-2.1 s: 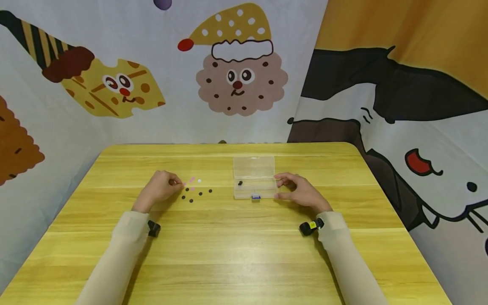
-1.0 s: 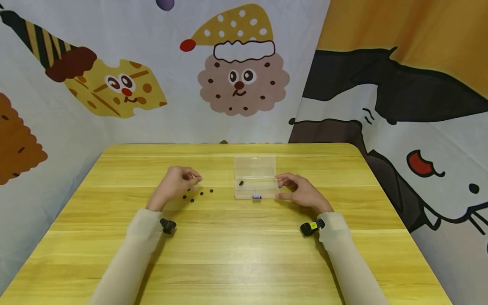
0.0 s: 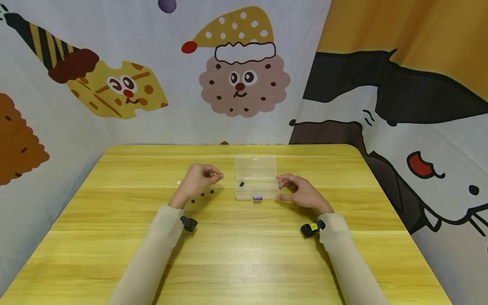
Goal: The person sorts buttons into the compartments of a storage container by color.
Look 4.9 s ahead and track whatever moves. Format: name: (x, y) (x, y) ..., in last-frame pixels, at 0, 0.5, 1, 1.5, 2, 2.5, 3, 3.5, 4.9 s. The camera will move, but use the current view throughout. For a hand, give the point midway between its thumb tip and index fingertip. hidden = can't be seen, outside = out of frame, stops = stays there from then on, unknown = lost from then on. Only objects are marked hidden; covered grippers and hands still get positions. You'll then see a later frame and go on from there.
pink button: (223, 176) (232, 177) (240, 178) (245, 182) (246, 184) (249, 192) stops
left hand: (223, 177) (234, 178) (241, 179) (246, 183) (246, 186) (241, 184) (229, 183) (215, 180) (181, 179)

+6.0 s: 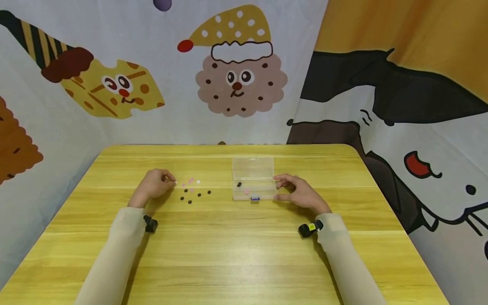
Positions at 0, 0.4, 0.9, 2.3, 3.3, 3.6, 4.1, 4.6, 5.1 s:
white button: (176, 183) (176, 183) (175, 183) (183, 181) (195, 180) (198, 180) (206, 180) (215, 181) (223, 183)
left hand: (176, 183) (176, 184) (174, 185) (182, 182) (194, 182) (198, 182) (206, 181) (215, 182) (223, 183)

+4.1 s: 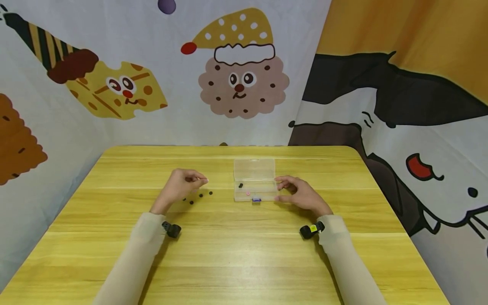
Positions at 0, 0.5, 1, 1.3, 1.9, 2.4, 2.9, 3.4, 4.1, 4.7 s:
white button: (207, 180) (217, 182) (225, 183) (230, 183) (242, 185) (253, 185) (261, 185) (262, 186) (263, 193) (263, 193)
left hand: (208, 182) (217, 183) (225, 184) (231, 183) (242, 185) (254, 187) (263, 187) (263, 186) (250, 182) (234, 182)

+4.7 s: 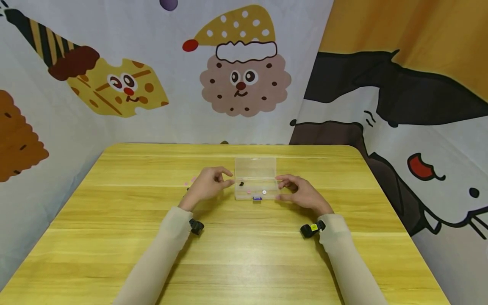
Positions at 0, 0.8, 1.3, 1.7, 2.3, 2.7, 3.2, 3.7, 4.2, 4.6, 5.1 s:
left hand: (235, 180) (217, 185) (214, 189) (213, 192) (213, 192) (214, 192) (215, 193) (216, 193) (215, 193) (210, 194) (206, 196)

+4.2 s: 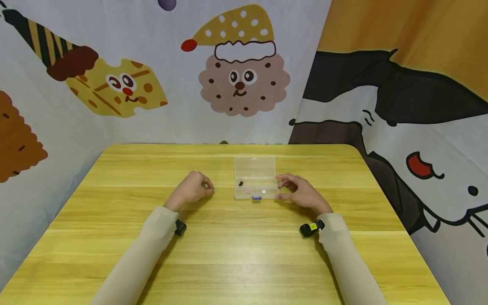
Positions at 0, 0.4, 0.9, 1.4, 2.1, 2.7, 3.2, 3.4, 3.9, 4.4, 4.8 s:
black button: (213, 191) (207, 193) (205, 193) (204, 194) (205, 194) (207, 192) (211, 189) (214, 188) (220, 186) (228, 183) (232, 182)
left hand: (214, 192) (210, 193) (206, 196) (205, 196) (205, 196) (207, 194) (211, 190) (214, 189) (220, 187) (228, 184) (233, 183)

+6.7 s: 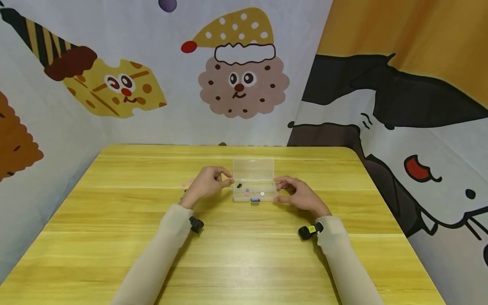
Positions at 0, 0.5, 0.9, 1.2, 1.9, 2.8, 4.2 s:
left hand: (234, 181) (225, 180) (215, 183) (208, 185) (191, 190) (182, 200) (183, 201)

